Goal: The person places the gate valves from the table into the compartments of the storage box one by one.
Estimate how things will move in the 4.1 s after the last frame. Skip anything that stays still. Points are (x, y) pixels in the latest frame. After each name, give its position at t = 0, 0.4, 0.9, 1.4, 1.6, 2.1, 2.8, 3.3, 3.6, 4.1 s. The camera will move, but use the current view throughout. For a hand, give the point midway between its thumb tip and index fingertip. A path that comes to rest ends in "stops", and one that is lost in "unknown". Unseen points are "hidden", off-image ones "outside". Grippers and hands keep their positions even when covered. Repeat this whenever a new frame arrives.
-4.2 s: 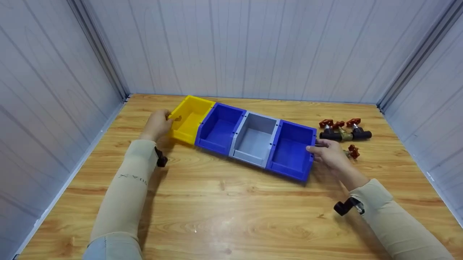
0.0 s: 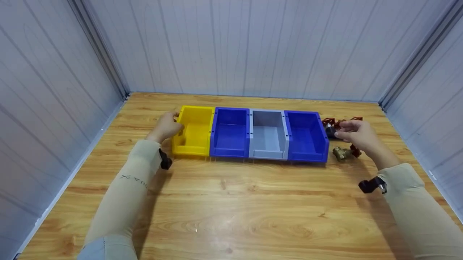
brass gate valve with red handwheel: (344, 153) (344, 153) (344, 153) (342, 153) (342, 152) (342, 152) (344, 150) (344, 145) (344, 141) (343, 136)
right hand: (334, 128) (338, 136) (341, 145) (340, 150) (338, 151) (335, 153) (336, 151) (338, 145) (336, 139) (334, 136)

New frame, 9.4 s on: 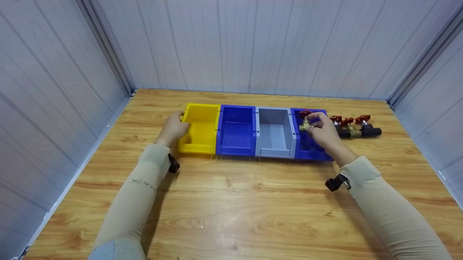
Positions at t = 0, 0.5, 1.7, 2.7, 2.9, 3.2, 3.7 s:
right hand: (304, 122) (304, 124) (298, 130) stops

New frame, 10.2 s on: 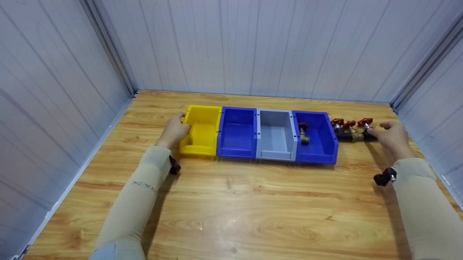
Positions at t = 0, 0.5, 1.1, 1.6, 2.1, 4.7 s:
right hand: (373, 124) (372, 124) (369, 124) (367, 127) (370, 131) (374, 133)

